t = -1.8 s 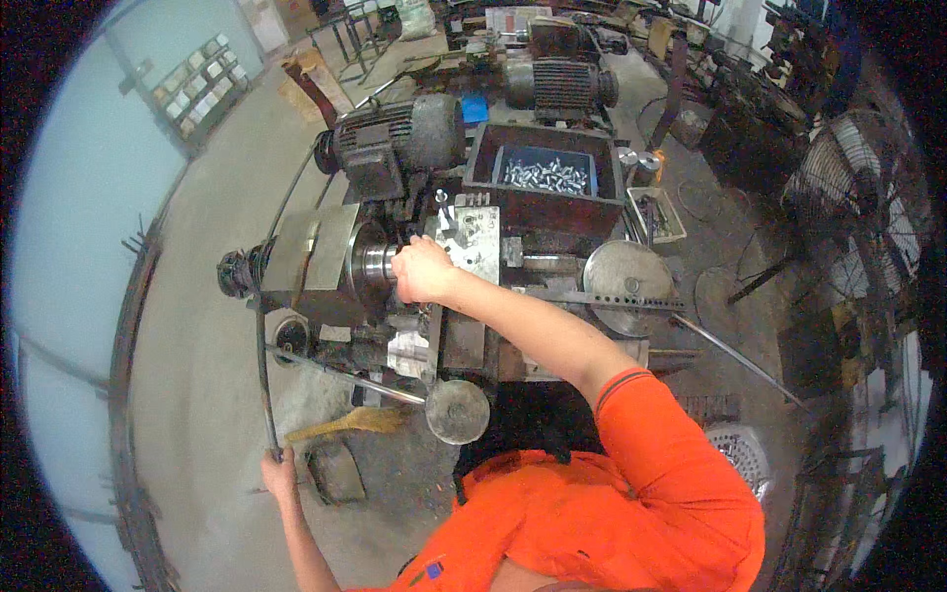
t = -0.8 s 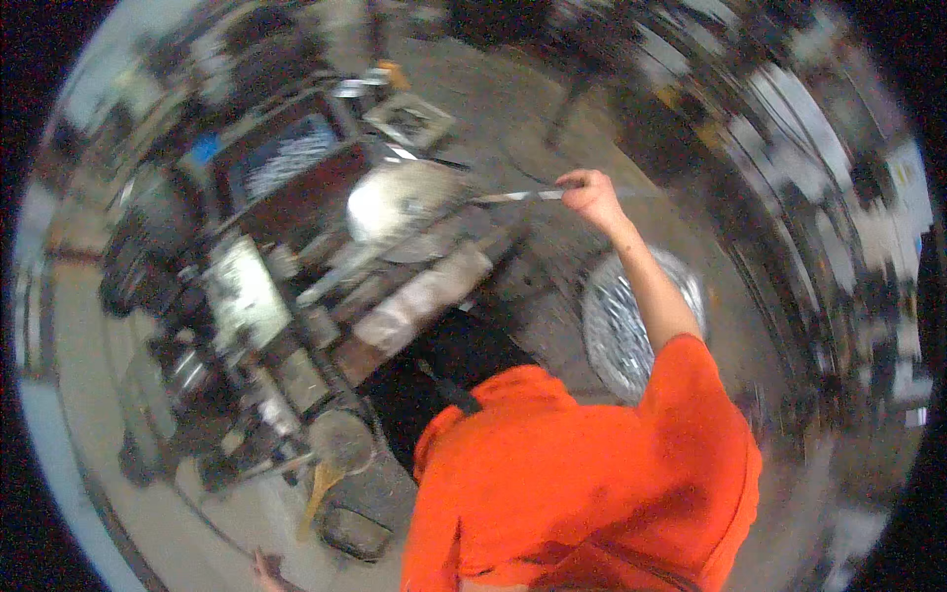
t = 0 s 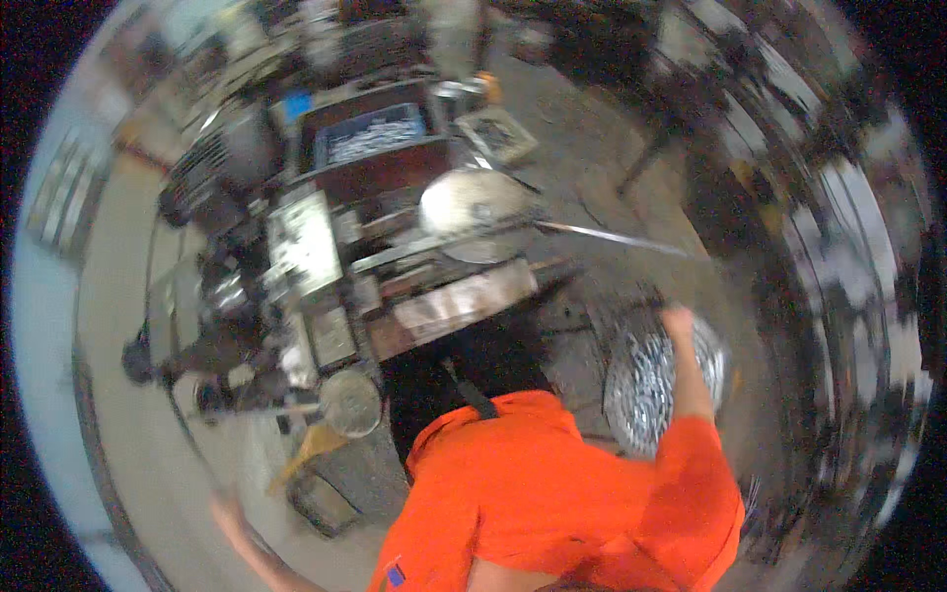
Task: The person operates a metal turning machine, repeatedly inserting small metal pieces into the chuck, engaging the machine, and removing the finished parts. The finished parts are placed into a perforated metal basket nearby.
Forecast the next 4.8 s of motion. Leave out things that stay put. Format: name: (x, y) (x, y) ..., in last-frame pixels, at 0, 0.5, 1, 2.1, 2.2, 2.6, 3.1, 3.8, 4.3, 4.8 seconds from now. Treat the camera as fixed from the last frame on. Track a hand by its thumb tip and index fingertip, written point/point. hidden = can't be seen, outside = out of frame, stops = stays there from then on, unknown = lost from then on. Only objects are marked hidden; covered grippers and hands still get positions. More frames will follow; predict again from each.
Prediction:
long curved metal clamping lever: (194, 447) (222, 525) (222, 525) (192, 511) (189, 504) (163, 496) (167, 510) stops
steel feed lever with large disc: (614, 238) (614, 238) (614, 238) (614, 238) (614, 238) (614, 238) (614, 238) (621, 263) (548, 318) (564, 313)
sliding steel tool block: (306, 244) (306, 244) (306, 244) (306, 244) (306, 244) (306, 244) (306, 244) (326, 241) (305, 249) (296, 256)
small shiny metal sleeve: hidden (363, 334) (330, 346) (260, 284) stops
left hand: (233, 486)/(220, 489) (341, 333)/(377, 338) (333, 350)/(340, 359) (259, 522)/(254, 529) (258, 517)/(255, 525) (209, 532)/(204, 530) (299, 418)/(291, 419) (220, 430)/(230, 429) (232, 409)/(239, 411) (233, 412)/(243, 418)
right hand: (658, 315)/(663, 317) (394, 359)/(367, 356) (363, 373)/(338, 364) (275, 293)/(268, 288) (274, 296)/(271, 288) (281, 293)/(278, 287) (378, 293)/(354, 276) (633, 279)/(641, 270) (566, 369)/(560, 366) (585, 358)/(581, 345)

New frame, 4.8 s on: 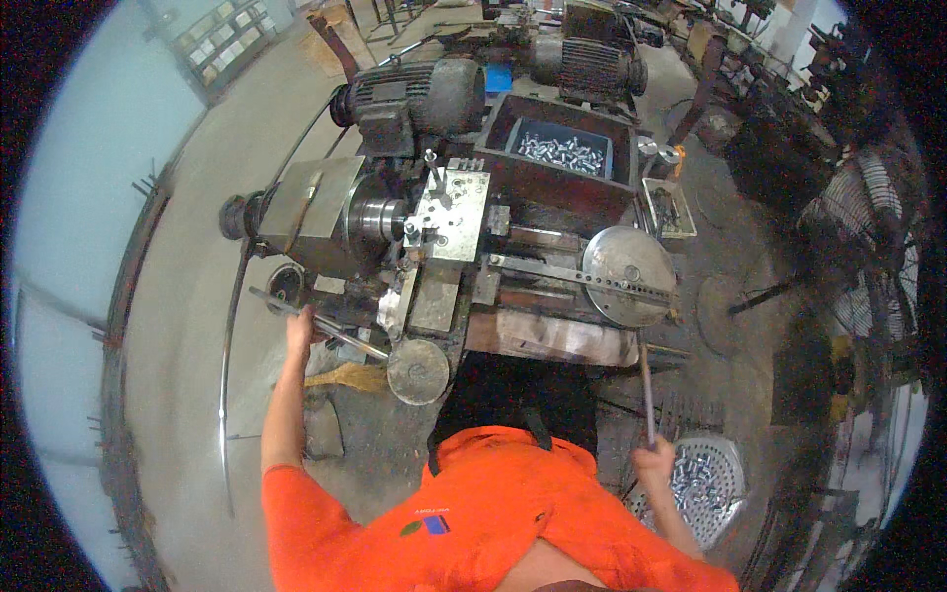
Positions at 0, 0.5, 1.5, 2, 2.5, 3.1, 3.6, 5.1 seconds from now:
long curved metal clamping lever: (225, 373) (225, 373) (225, 373) (237, 340) (250, 325) (253, 312) (249, 291) (255, 294)
steel feed lever with large disc: (648, 404) (729, 366) (729, 380) stops
sliding steel tool block: (451, 215) (473, 217) (464, 210) stops
left hand: (309, 305)/(315, 316) (301, 314)/(309, 320) (353, 359)/(343, 359) (245, 377)/(235, 388) (267, 358)/(261, 356) (264, 346)/(257, 342) (260, 327)/(263, 325) (445, 351)/(432, 370)
right hand: (638, 451)/(641, 438) (709, 380)/(736, 354) (574, 296)/(570, 269) (404, 241)/(408, 232) (474, 198)/(486, 197) (636, 250)/(633, 231) (712, 483)/(713, 486) (453, 390)/(462, 379)

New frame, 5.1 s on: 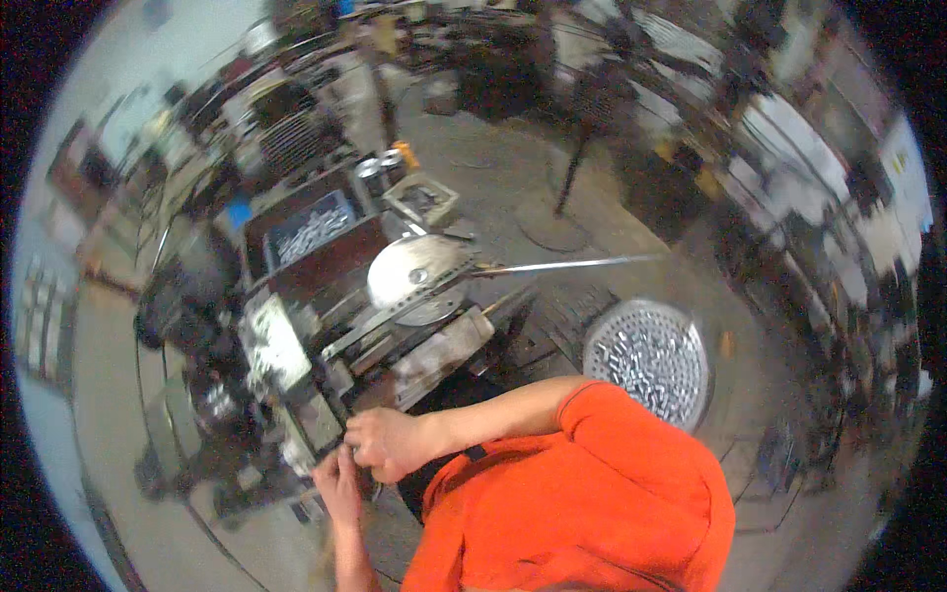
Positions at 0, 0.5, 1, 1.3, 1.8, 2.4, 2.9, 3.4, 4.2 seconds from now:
long curved metal clamping lever: (200, 518) (200, 518) (251, 576) outside stops
steel feed lever with large disc: (570, 265) (570, 265) (570, 265) (570, 265) (570, 265) (579, 263) (527, 356) (543, 331) (567, 266)
sliding steel tool block: (277, 342) (277, 342) (277, 342) (277, 342) (277, 342) (302, 329) (276, 346) (274, 347) (267, 345)
small black switch handle: hidden hidden hidden hidden hidden (272, 522) hidden hidden (300, 507)
small shiny metal sleeve: (345, 443) (273, 393) (260, 369) stops
left hand: (345, 449)/(354, 469) (252, 548)/(244, 541) (296, 589)/(276, 588) outside (283, 530)/(277, 534) (277, 514)/(271, 516) (250, 498)/(254, 499) (251, 502)/(266, 509) (310, 502)/(305, 512)
right hand: (380, 469)/(377, 456) (287, 412)/(279, 407) (265, 384)/(261, 380) (264, 384)/(264, 379) (321, 359)/(303, 350) (598, 273)/(599, 259) (560, 398)/(544, 392) (578, 361)/(570, 346) (541, 366)/(536, 349)

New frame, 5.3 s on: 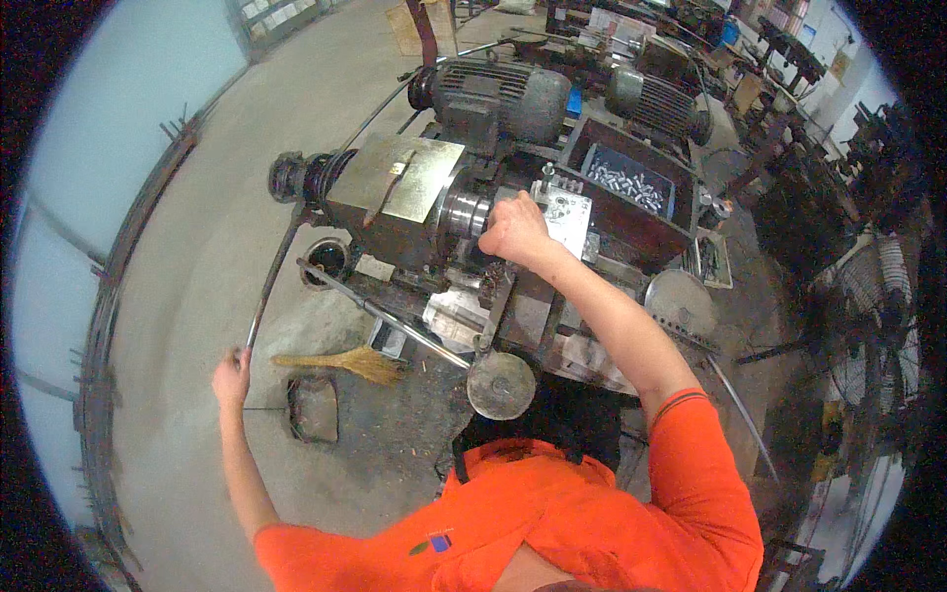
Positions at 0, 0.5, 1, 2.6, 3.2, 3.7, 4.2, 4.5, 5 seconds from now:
long curved metal clamping lever: (256, 326) (262, 318) (282, 312) (283, 377) (283, 377) (283, 377) (284, 350) (282, 343) (232, 323)
small shiny metal sleeve: hidden hidden hidden hidden (570, 355) (522, 306) (493, 222) stops
left hand: (244, 349)/(236, 350) (253, 344)/(253, 362) (290, 357)/(287, 358) (353, 335)/(347, 314) (566, 342)/(560, 367) (474, 319)/(467, 317) (297, 391)/(283, 394) (277, 383)/(268, 384) (230, 339)/(225, 335)
right hand: (497, 239)/(500, 235) (488, 247)/(494, 236) (595, 224)/(604, 221) (689, 443)/(690, 440) (573, 390)/(567, 372) (542, 336)/(535, 319) (502, 240)/(499, 234) stops

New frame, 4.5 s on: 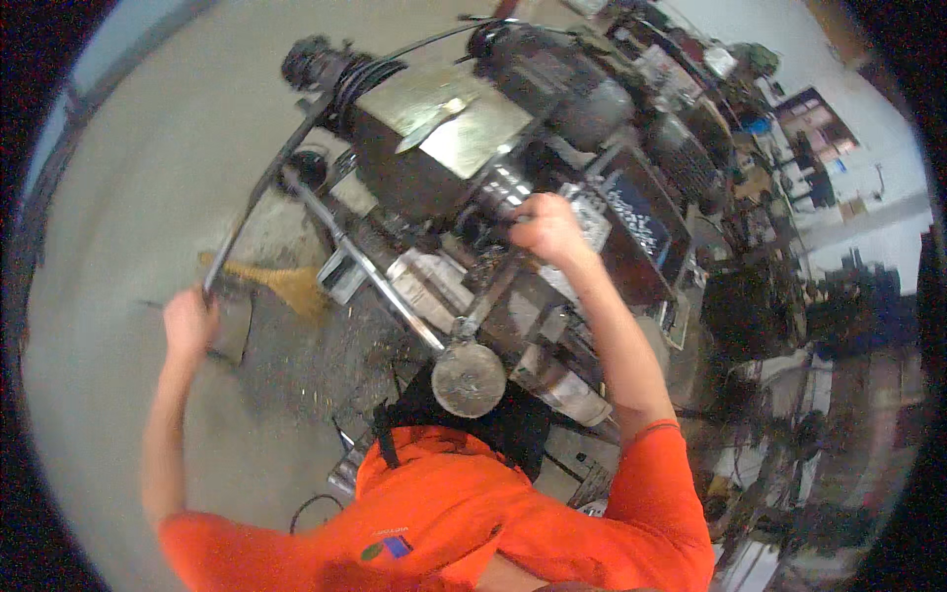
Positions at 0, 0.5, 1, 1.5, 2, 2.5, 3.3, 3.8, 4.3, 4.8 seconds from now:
long curved metal clamping lever: (226, 249) (177, 207) (183, 228) (183, 228) (183, 228) (183, 228) (183, 228) (183, 228) (183, 228) (225, 241)
steel feed lever with large disc: (666, 473) (666, 473) (666, 473) (644, 466) (582, 458) (594, 462) (659, 458) (661, 462) (670, 465) (670, 465)
sliding steel tool block: (586, 226) (586, 226) (586, 226) (536, 228) (545, 226) (536, 221) (525, 221) (526, 226) (580, 242) (580, 242)
left hand: (206, 295)/(196, 293) (168, 226)/(164, 218) (313, 272)/(315, 262) (302, 215)/(298, 219) (328, 201)/(329, 214) (324, 199)/(319, 221) (324, 270)/(305, 258) (331, 279)/(316, 265) (242, 205)/(245, 193) (213, 279)/(195, 290)
right hand: (520, 233)/(518, 218) (524, 231)/(520, 215) (633, 388)/(636, 364) (638, 486)/(645, 485) (547, 502)/(545, 493) (571, 504)/(572, 497) (643, 460)/(665, 455) (644, 462)/(666, 454) (594, 302)/(601, 272) (499, 224)/(502, 215)

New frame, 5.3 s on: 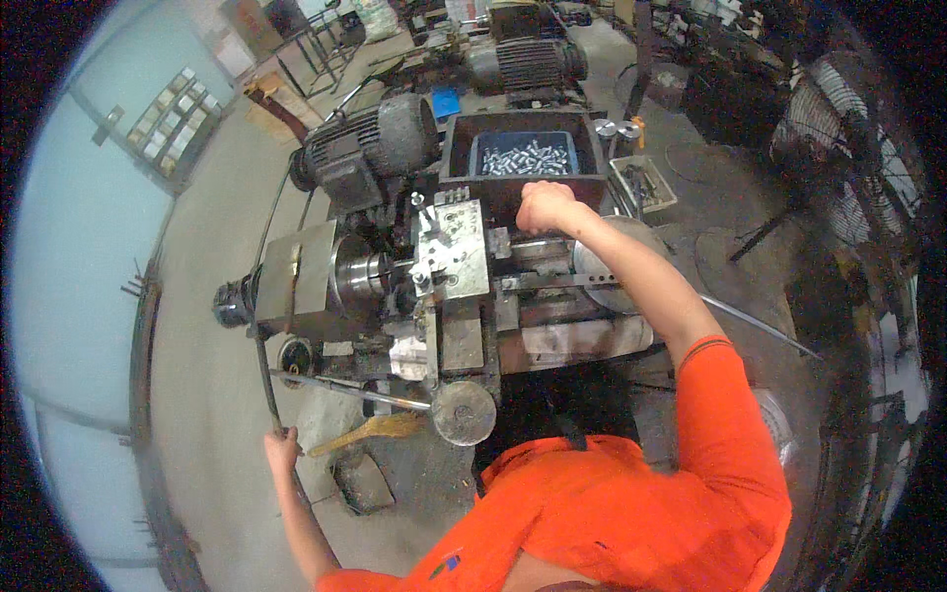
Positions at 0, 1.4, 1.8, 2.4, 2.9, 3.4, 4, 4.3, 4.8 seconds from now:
long curved metal clamping lever: (272, 410) (265, 394) (293, 459) (293, 459) (293, 459) (288, 449) (244, 432) (257, 447) (257, 447)
small shiny metal sleeve: hidden hidden (523, 367) (495, 362) (422, 281) (407, 263) stops
left hand: (294, 426)/(291, 431) (282, 416)/(267, 401) (514, 373)/(502, 365) (483, 368)/(480, 377) (304, 415)/(291, 403) (313, 469)/(304, 478) (244, 462)/(239, 459) (305, 418)/(298, 415) (352, 402)/(346, 393)
right hand: (528, 216)/(531, 208) (706, 411)/(708, 398) (528, 416)/(519, 395) (506, 402)/(496, 384) (441, 313)/(427, 300) (416, 280)/(408, 273) (419, 282)/(416, 273) (459, 289)/(444, 271) (697, 305)/(693, 281)

